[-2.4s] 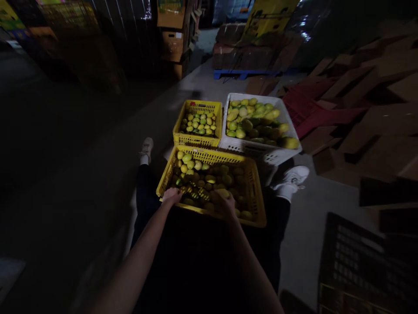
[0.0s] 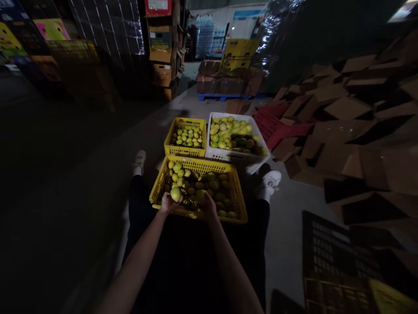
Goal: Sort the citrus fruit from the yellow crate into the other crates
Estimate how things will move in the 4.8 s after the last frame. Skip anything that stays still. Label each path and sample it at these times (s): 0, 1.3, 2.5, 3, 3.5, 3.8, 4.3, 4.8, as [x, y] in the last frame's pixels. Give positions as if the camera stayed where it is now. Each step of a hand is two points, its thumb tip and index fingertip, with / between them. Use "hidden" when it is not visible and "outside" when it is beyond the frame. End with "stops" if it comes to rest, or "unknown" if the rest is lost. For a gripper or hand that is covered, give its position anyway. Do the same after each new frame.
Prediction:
green lemon: [175, 194] [184, 242] [178, 229] [179, 167] [195, 159] [198, 153] [197, 151] [194, 150]
large yellow lemon: [201, 198] [205, 231] [206, 232] [212, 170] [210, 162] [218, 154] [213, 153] [208, 153]
left hand: [172, 192]/[176, 189] [183, 226]/[192, 239] [175, 220]/[181, 223] [184, 165]/[182, 166] [201, 165]/[194, 154] [202, 158]/[197, 147] [196, 152]/[193, 150] [189, 147]/[191, 148]
right hand: [204, 192]/[201, 194] [207, 219]/[202, 222] [207, 220]/[202, 224] [210, 169]/[209, 168] [204, 165]/[209, 158] [213, 157]/[222, 145] [211, 157]/[214, 152] [215, 155]/[215, 153]

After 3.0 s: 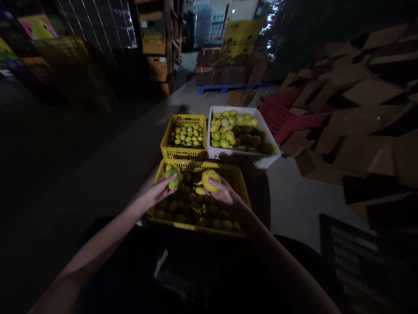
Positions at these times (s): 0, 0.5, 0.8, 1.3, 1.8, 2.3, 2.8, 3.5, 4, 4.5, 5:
green lemon: [172, 178] [191, 167] [193, 160] [192, 158] [189, 156] [192, 157] [193, 159] [187, 158] [190, 165] [191, 162] [189, 158]
large yellow lemon: [211, 181] [209, 169] [217, 161] [211, 160] [205, 160] [207, 161] [209, 162] [202, 163] [205, 170] [208, 165] [211, 162]
left hand: [178, 176]/[177, 176] [198, 174]/[190, 161] [199, 167]/[192, 154] [191, 160]/[188, 156] [183, 154]/[185, 154] [191, 159]/[188, 154] [187, 159]/[187, 154] [186, 155]/[188, 155] [185, 158]/[192, 165] [197, 170]/[189, 156] [185, 160]/[186, 156]
right hand: [209, 180]/[208, 178] [202, 173]/[208, 164] [211, 164]/[221, 151] [209, 166]/[213, 158] [214, 163]/[214, 160] [215, 162]/[212, 159] [209, 164]/[207, 159] [210, 162]/[209, 163] [209, 163]/[197, 168] [202, 171]/[207, 160] [216, 166]/[215, 159]

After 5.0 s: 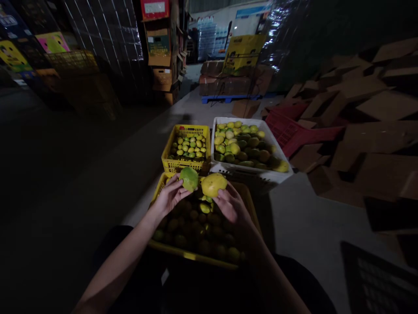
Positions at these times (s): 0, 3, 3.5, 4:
left hand: [184, 181]/[185, 175] [183, 202]/[184, 206] [178, 227]/[175, 222] [189, 218]/[185, 211]
right hand: [219, 190]/[217, 180] [230, 197]/[230, 194] [239, 194]/[237, 191] [234, 196]/[233, 192]

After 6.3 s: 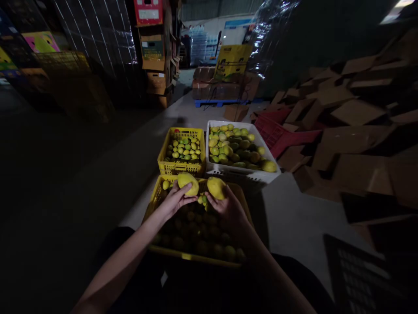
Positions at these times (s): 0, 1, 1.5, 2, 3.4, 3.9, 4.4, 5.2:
yellow lemon: [221, 196] [214, 185] [208, 185] [206, 188] hidden [216, 182] [216, 186] [212, 195]
yellow lemon with dark spots: [187, 184] [193, 188] [190, 186] [188, 188] [192, 181] [197, 182] [199, 184] [195, 196]
left hand: [192, 184]/[189, 182] [190, 194]/[189, 183] [186, 177]/[191, 174] [181, 175]/[190, 176] [201, 191]/[193, 172] [201, 192]/[193, 175] [191, 181]/[191, 176] [193, 185]/[201, 196]

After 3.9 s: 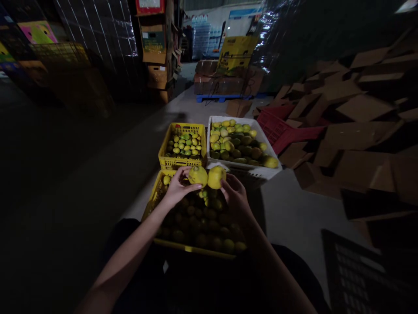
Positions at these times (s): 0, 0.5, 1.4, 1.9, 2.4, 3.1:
yellow lemon: [217, 177] [217, 181] [213, 190] [216, 179] [211, 175] [207, 186]
yellow lemon with dark spots: [198, 176] [200, 179] [196, 191] [192, 175] [193, 176] [192, 189]
left hand: [202, 186]/[194, 169] [193, 175]/[192, 171] [194, 179]/[202, 191] [201, 183]/[189, 170] [199, 185]/[191, 168] [191, 175]/[196, 179]
right hand: [220, 180]/[219, 176] [225, 178]/[217, 177] [218, 179]/[204, 187] [208, 183]/[220, 172] [206, 182]/[215, 169] [213, 173]/[202, 179]

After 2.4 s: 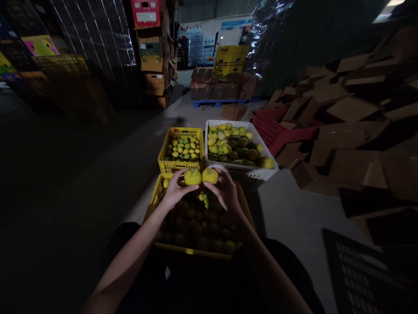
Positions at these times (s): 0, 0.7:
yellow lemon: [210, 176] [206, 187]
yellow lemon with dark spots: [193, 177] [192, 190]
left hand: [198, 186]/[190, 170] [190, 177]/[195, 180]
right hand: [205, 183]/[213, 170] [211, 175]/[201, 180]

